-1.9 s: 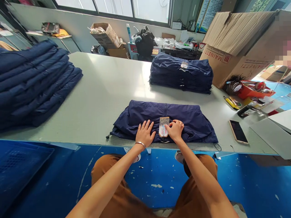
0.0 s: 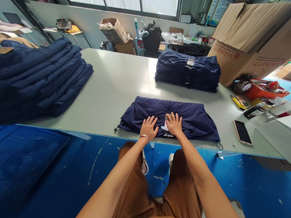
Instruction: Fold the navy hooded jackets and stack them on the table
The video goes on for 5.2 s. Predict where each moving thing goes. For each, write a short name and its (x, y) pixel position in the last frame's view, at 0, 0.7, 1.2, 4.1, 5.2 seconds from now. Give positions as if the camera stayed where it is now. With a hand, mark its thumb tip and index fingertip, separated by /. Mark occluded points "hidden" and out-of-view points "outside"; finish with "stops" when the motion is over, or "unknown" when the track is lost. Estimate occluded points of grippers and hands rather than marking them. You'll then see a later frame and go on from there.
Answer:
navy hooded jacket: (169, 119) (170, 119) (170, 119) (189, 46) (183, 70)
left hand: (157, 127)/(157, 118) (157, 127)/(157, 118) (157, 126)/(157, 118) (166, 43)/(160, 44) (171, 62)/(168, 59)

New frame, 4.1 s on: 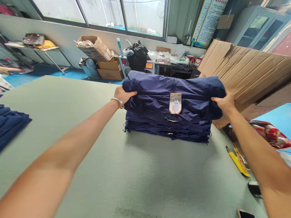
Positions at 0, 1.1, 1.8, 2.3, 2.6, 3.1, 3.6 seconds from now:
navy hooded jacket: (173, 97) (170, 112) stops
smartphone in pale case: (246, 214) hidden hidden outside outside outside outside
left hand: (139, 94)/(132, 93) (153, 104)/(149, 98) (136, 114)/(134, 107) unknown
right hand: (210, 99)/(213, 93) (186, 106)/(189, 102) (201, 114)/(200, 111) outside outside outside outside

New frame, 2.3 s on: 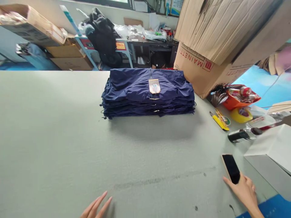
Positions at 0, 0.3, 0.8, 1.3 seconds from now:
smartphone in pale case: (231, 168) (234, 176) (247, 193) (249, 197)
right hand: (225, 173)/(237, 172) (227, 171)/(238, 168) (239, 178)/(240, 172) (240, 186)/(238, 169)

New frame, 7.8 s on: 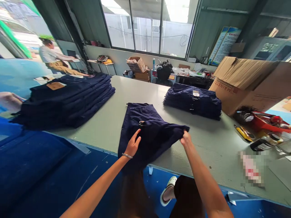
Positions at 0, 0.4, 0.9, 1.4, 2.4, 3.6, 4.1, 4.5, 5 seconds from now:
navy hooded jacket: (148, 133) (163, 135) (162, 143) (163, 142) (170, 146) (174, 147) (176, 146) (173, 146) (179, 147)
left hand: (139, 137)/(139, 129) (150, 149)/(149, 141) (165, 179)/(166, 168) (167, 171)/(172, 171) (159, 147)/(158, 139) (166, 155)/(164, 145) (159, 146)/(161, 144) (155, 139)/(154, 132) (152, 129)/(155, 126)
right hand: (178, 127)/(178, 127) (184, 137)/(191, 130) (175, 142)/(174, 142) (178, 119)/(178, 113) (187, 140)/(185, 136) (172, 136)/(170, 132) (218, 130)/(222, 128) (199, 139)/(199, 135) (212, 129)/(214, 125)

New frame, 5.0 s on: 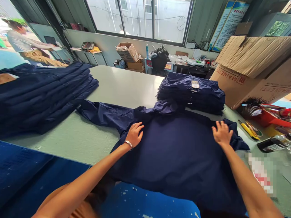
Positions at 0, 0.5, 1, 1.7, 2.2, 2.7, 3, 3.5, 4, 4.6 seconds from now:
navy hooded jacket: (175, 151) (166, 150) (162, 151) (162, 148) (170, 148) (172, 147) (171, 148) (171, 152) (168, 150) (169, 150)
left hand: (142, 131)/(145, 127) (119, 116)/(115, 113) (120, 118)/(113, 117) (131, 115)/(127, 112) (140, 125)/(140, 118) (145, 135)/(145, 127) (140, 150)/(142, 140) (150, 138)/(151, 129) (162, 93)/(156, 88) (154, 129)/(153, 122)
right hand: (214, 128)/(217, 123) (204, 134)/(206, 129) (203, 134)/(206, 129) (202, 133)/(205, 128) (219, 134)/(220, 131) (217, 149)/(215, 143) (216, 166)/(216, 157) (208, 163)/(206, 157) (196, 154)/(195, 145) (199, 143)/(196, 140)

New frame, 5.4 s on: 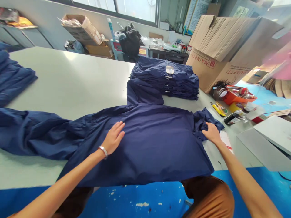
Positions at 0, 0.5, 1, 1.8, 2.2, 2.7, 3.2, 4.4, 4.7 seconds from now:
navy hooded jacket: (148, 143) (147, 143) (143, 147) (146, 143) (144, 143) (141, 145) (142, 143) (138, 142) (138, 142)
left hand: (123, 131)/(126, 123) (145, 152)/(149, 142) (110, 140)/(125, 137) (118, 142)/(116, 143) (110, 145)/(110, 145) (102, 129)/(101, 127) (98, 127)/(97, 126) (168, 136)/(167, 128) (167, 137)/(164, 128)
right hand: (203, 128)/(204, 123) (227, 106)/(224, 110) (166, 122)/(165, 115) (175, 135)/(179, 127) (181, 128)/(182, 124) (176, 123)/(179, 118) (175, 124)/(178, 118) (169, 128)/(171, 121) unknown

